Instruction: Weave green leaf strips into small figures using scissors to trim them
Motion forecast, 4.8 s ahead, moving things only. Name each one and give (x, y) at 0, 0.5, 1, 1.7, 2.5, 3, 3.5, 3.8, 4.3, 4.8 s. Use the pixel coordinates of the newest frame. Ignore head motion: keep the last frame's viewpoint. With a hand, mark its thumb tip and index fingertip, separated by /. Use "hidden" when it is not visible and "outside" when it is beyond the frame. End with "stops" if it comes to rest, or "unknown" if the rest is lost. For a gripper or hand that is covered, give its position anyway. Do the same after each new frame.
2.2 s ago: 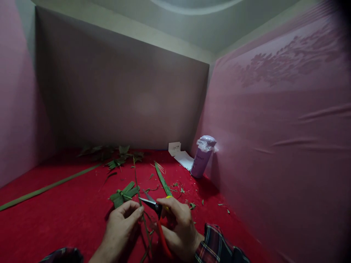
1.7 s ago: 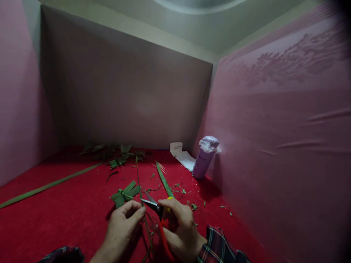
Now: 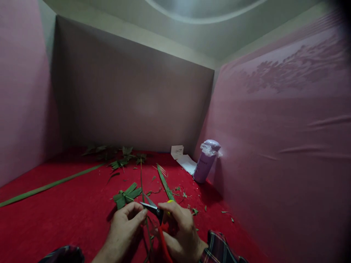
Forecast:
scissors with red and yellow handles: (162, 216) (162, 216) (162, 216) (162, 215) (162, 214) (162, 215) (163, 215) (163, 214) (165, 214) (166, 208)
thin green leaf strip: (145, 213) (147, 213) (146, 214) (145, 213) (146, 213) (146, 213) (146, 213) (146, 212) (140, 206) (141, 203)
left hand: (150, 209)/(145, 216) (150, 210)/(144, 217) (150, 209)/(144, 217) (150, 208)/(144, 217) (149, 208)/(144, 217) (150, 209)/(144, 217) (149, 209)/(145, 218) (149, 207)/(144, 216) (143, 199)/(138, 208) (142, 195)/(140, 202)
right hand: (156, 230)/(159, 208) (156, 230)/(159, 208) (156, 230)/(159, 207) (157, 227)/(160, 206) (157, 228)/(160, 208) (158, 227)/(160, 207) (158, 228)/(160, 208) (158, 227)/(161, 208) (157, 224)/(161, 208) (154, 211)/(160, 205)

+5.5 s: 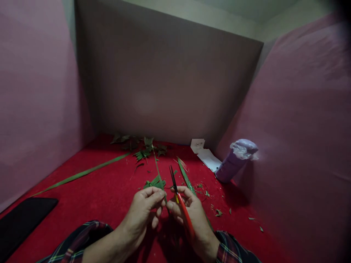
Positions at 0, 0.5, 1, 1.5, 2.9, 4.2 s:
scissors with red and yellow handles: (179, 199) (180, 199) (180, 201) (178, 204) (174, 217) (173, 216)
thin green leaf strip: (165, 196) (167, 199) (165, 198) (161, 192) (158, 190) (158, 192)
right hand: (168, 200)/(174, 191) (169, 204)/(173, 195) (168, 208)/(174, 197) (169, 214)/(175, 201) (163, 230)/(174, 219) (163, 236)/(173, 219)

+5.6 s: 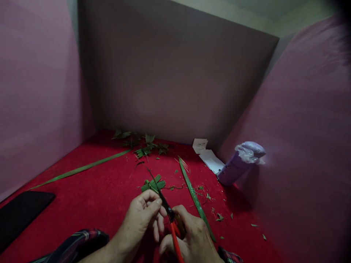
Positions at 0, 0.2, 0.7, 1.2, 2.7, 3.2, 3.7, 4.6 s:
scissors with red and yellow handles: (173, 221) (173, 221) (173, 220) (172, 220) (179, 193) (197, 180) (180, 191) (173, 201)
thin green leaf strip: (161, 197) (161, 199) (162, 199) (161, 200) (168, 215) (169, 215) (172, 217) (162, 205)
left hand: (166, 197)/(163, 207) (165, 199)/(163, 209) (164, 198)/(163, 210) (164, 198)/(162, 209) (168, 211)/(166, 222) (168, 213)/(167, 221) (172, 209)/(170, 222) (162, 193)/(161, 205)
right hand: (159, 241)/(171, 224) (161, 235)/(171, 224) (165, 228)/(169, 225) (164, 233)/(169, 225) (169, 201)/(174, 189) (186, 181)/(193, 173) (171, 199)/(173, 185) (161, 211)/(170, 196)

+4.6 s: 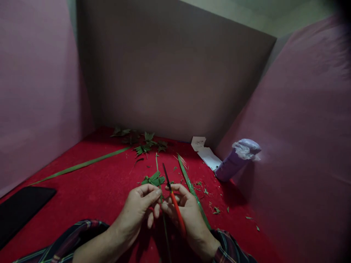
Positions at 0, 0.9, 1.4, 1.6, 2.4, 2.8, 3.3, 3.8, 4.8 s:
scissors with red and yellow handles: (172, 195) (173, 198) (174, 203) (175, 208) (173, 211) (173, 210) (173, 211) (176, 208) (182, 190)
thin green leaf strip: (162, 199) (162, 197) (158, 189) (156, 188) (156, 187) (157, 187) (157, 188) (159, 191) (164, 195)
left hand: (162, 188)/(161, 198) (163, 190)/(160, 197) (159, 183)/(157, 191) (158, 182)/(156, 189) (161, 188)/(160, 191) (162, 188)/(160, 193) (161, 188)/(159, 193) (162, 188)/(159, 194) (152, 181)/(151, 185)
right hand: (162, 204)/(169, 190) (164, 209)/(170, 193) (168, 221)/(171, 205) (167, 228)/(173, 211) (163, 224)/(171, 210) (163, 222)/(171, 211) (165, 220)/(170, 212) (170, 215)/(172, 208) (184, 196)/(182, 182)

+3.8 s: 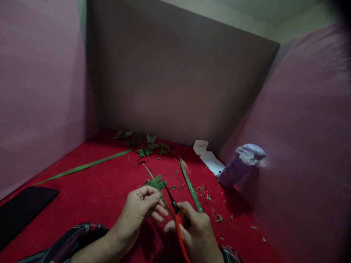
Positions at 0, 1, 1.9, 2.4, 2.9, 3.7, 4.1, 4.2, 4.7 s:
scissors with red and yellow handles: (178, 214) (184, 195) (205, 190) (221, 184) (197, 188) (185, 197) (177, 204) (177, 204) (180, 202)
thin green leaf strip: (161, 195) (166, 200) (171, 183) (180, 214) (176, 228) (166, 205) (165, 204) (165, 204) (171, 209)
left hand: (164, 192)/(161, 199) (154, 184)/(153, 189) (148, 185)/(146, 185) (164, 207)/(169, 207) (176, 205)/(174, 211) (167, 194)/(163, 202) (165, 192)/(162, 201) (165, 192)/(162, 201) (173, 205)/(168, 214)
right hand: (172, 221)/(174, 214) (187, 201)/(184, 187) (197, 190)/(201, 183) (216, 184)/(219, 181) (189, 194)/(195, 187) (179, 202)/(183, 194) (169, 216)/(175, 200) (170, 215)/(175, 200) (173, 213)/(178, 197)

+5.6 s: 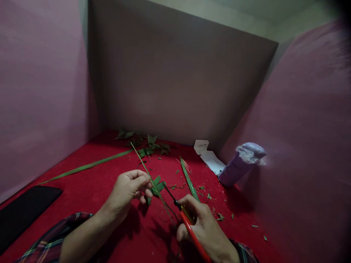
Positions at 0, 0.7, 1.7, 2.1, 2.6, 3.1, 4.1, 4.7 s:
right hand: (176, 234)/(180, 215) (168, 248)/(179, 219) (171, 225)/(178, 220) (172, 235)/(179, 217) (169, 246)/(179, 218) (166, 240)/(177, 218) (168, 245)/(178, 219) (169, 245)/(178, 216)

